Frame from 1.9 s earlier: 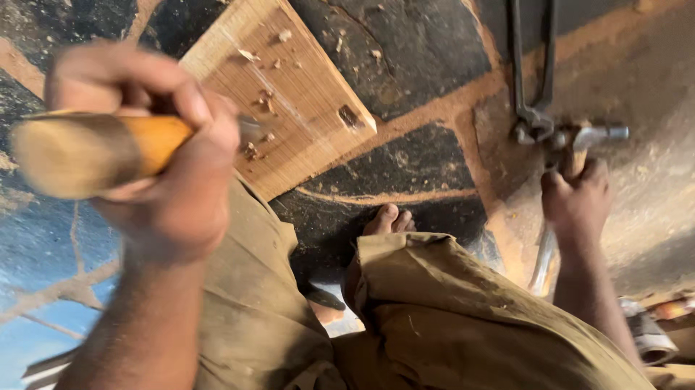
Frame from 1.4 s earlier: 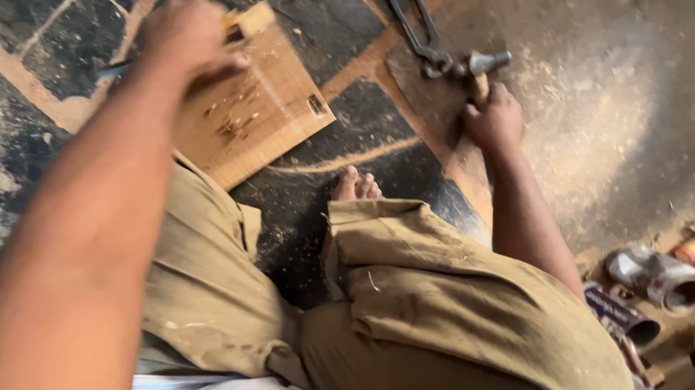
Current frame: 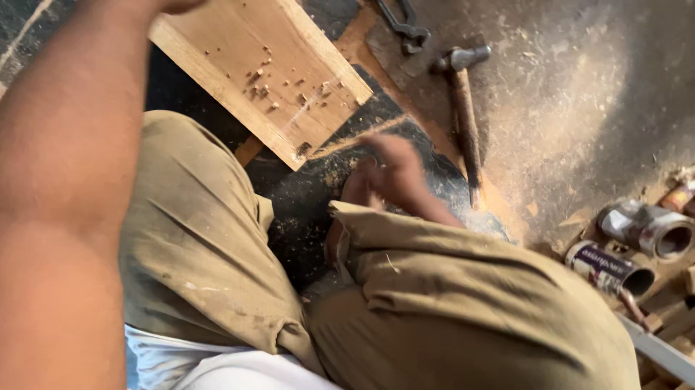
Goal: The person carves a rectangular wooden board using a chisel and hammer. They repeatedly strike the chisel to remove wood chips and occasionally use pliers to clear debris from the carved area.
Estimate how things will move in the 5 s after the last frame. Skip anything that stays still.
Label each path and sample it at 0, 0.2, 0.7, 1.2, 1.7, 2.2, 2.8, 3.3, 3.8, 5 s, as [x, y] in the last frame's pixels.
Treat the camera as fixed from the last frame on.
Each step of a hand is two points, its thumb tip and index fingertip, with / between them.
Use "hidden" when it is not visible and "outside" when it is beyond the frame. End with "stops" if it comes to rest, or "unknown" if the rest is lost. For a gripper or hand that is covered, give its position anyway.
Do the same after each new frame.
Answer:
wooden-handled chisel: hidden hidden hidden hidden [282, 48] [288, 59] [300, 79] [331, 102] [330, 101] [337, 134]
rectangular wooden board: [258, 63] [265, 78] [312, 63] [333, 85] [332, 100] [342, 99] stops
ball-peen hammer with wooden handle: [465, 108] [465, 108] [465, 108] [465, 108] [465, 108] [465, 108] [440, 115] [471, 163] [439, 171] [378, 106]
left hand: [213, 96]/[195, 86] [201, 91]/[183, 81] [234, 54]/[219, 46] [261, 59]/[247, 51] [276, 89]/[253, 59] [309, 71]/[290, 59] [342, 94]/[330, 92] [339, 125]/[339, 119] [332, 125]/[335, 117] [340, 139]/[339, 130]
right hand: [361, 159]/[357, 143] [380, 132]/[389, 89] [394, 141]/[392, 110] [381, 136]/[388, 114] [385, 147]/[388, 131] [387, 145]/[395, 126] [442, 146]/[456, 140] [458, 185]/[466, 172] [431, 195]/[440, 190] [427, 128]/[434, 120]

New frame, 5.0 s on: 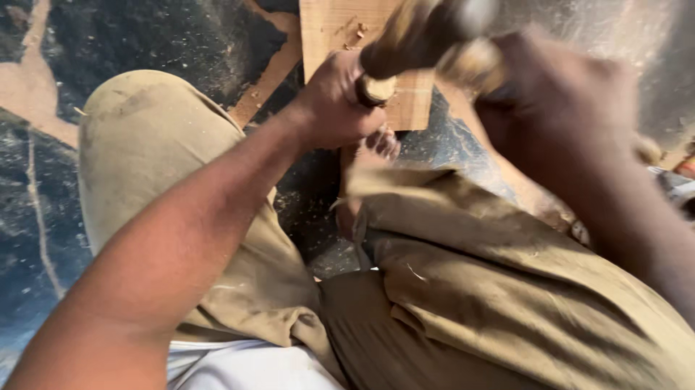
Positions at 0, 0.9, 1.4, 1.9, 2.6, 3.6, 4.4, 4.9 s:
wooden-handled chisel: [376, 90] [375, 67] [385, 82] [382, 77] [385, 89] [365, 57] [380, 82] [369, 72]
ball-peen hammer with wooden handle: [472, 63] [559, 97] [545, 69] [571, 58] [562, 78] [543, 74] [527, 47] [540, 47]
left hand: [379, 96]/[379, 84] [381, 90]/[379, 76] [387, 100]/[393, 86] [384, 99]/[381, 87] [393, 104]/[388, 95] [371, 86]/[369, 74] [381, 101]/[383, 86] [377, 99]/[380, 75]
right hand: [502, 81]/[513, 71] [517, 116]/[538, 124] [525, 103]/[530, 119] [510, 92]/[521, 89] [512, 103]/[533, 102] [509, 107]/[528, 111] [511, 76]/[526, 85] [503, 94]/[507, 70]

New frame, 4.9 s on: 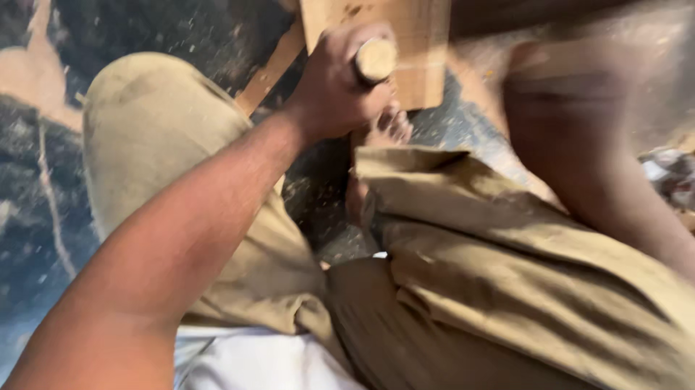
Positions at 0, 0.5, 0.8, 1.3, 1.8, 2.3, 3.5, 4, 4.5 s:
wooden-handled chisel: [374, 62] [364, 63] [365, 74] [325, 58] [340, 35] [372, 78] [364, 57] [359, 63] [364, 57]
ball-peen hammer with wooden handle: [565, 38] [526, 24] [474, 47] [581, 49] [562, 54] [480, 71] [589, 42] [472, 31] [525, 19]
left hand: [383, 90]/[386, 64] [367, 90]/[362, 80] [372, 93]/[369, 80] [317, 23]/[316, 29] [359, 65]/[354, 57] [380, 88]/[386, 70] [367, 83]/[368, 64] [366, 87]/[366, 72] [368, 86]/[365, 72]
right hand: [516, 85]/[521, 59] [515, 62]/[523, 59] [505, 78]/[516, 82] [536, 78]/[556, 89] [515, 89]/[537, 93] [517, 66]/[530, 60] [489, 71]/[503, 60] [506, 69]/[517, 59] [502, 64]/[508, 56]

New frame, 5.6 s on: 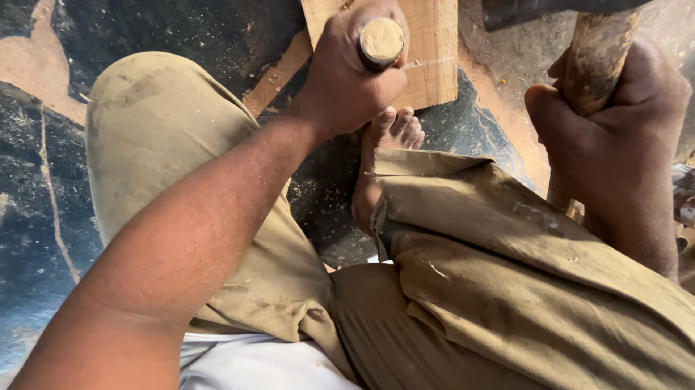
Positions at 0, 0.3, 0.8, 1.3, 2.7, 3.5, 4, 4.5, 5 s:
wooden-handled chisel: [380, 44] [376, 37] [413, 71] [389, 59] [336, 50] [383, 32] [385, 56] [384, 69] [388, 67]
ball-peen hammer with wooden handle: [597, 56] [591, 62] [591, 152] [588, 41] [586, 73] [593, 77] [583, 44] [611, 47] [562, 56]
left hand: [390, 70]/[389, 59] [388, 64]/[383, 58] [419, 80]/[413, 79] [391, 83]/[400, 63] outside/[331, 0] [397, 62]/[399, 51] [394, 81]/[397, 63] [390, 91]/[388, 79] [393, 89]/[393, 76]
right hand: [540, 90]/[562, 89] [532, 94]/[555, 94] [550, 90]/[572, 90] [520, 67]/[533, 65] [548, 107]/[566, 112] [537, 104]/[560, 108] [535, 67]/[560, 50] [522, 82]/[538, 64] [516, 89]/[532, 82]

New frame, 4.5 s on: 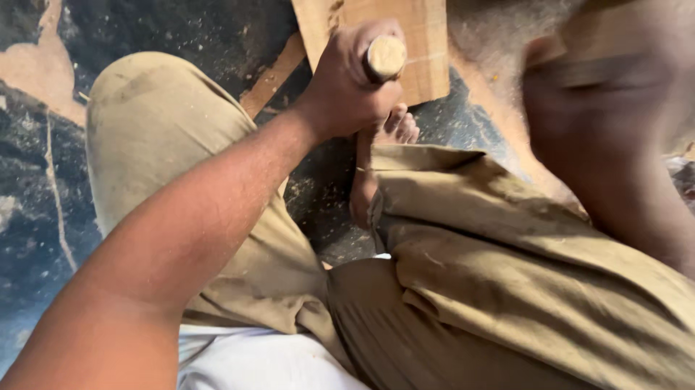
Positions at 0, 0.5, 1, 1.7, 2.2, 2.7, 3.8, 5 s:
wooden-handled chisel: [383, 60] [387, 58] [385, 46] [382, 26] [388, 59] [376, 68] [377, 59] [361, 19]
ball-peen hammer with wooden handle: [608, 32] [560, 43] [585, 58] [594, 55] [611, 117] [500, 18] [625, 21] [603, 39]
right hand: [521, 70]/[536, 51] [514, 78]/[530, 70] [547, 90]/[560, 91] [543, 85]/[563, 83] [581, 67]/[591, 77] [518, 53]/[527, 49] [520, 63]/[536, 59] [535, 76]/[563, 77]

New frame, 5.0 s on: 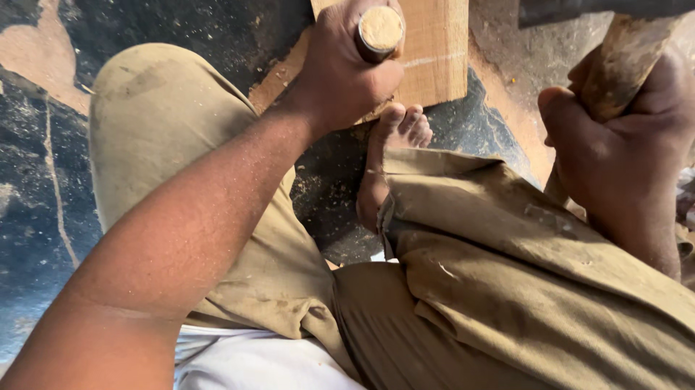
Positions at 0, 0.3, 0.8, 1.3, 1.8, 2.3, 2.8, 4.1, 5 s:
wooden-handled chisel: [380, 32] [375, 31] [388, 56] [379, 34] [404, 60] [381, 68] [372, 44] [375, 55] [348, 8]
ball-peen hammer with wooden handle: [623, 63] [615, 64] [604, 75] [602, 79] [603, 73] [494, 40] [678, 6] [466, 21] [602, 36]
left hand: [390, 57]/[388, 48] [386, 55]/[385, 45] [392, 64]/[391, 53] [390, 61]/[387, 55] [404, 76]/[406, 68] [389, 82]/[391, 68] [384, 67]/[380, 57] [383, 72]/[381, 57] [371, 35]/[364, 34]
right hand: [553, 96]/[581, 99] [545, 96]/[573, 94] [534, 100]/[560, 105] [533, 106]/[558, 110] [544, 103]/[573, 93] [581, 73]/[604, 67] [592, 71]/[609, 77] [517, 38]/[525, 28] [545, 79]/[567, 77]

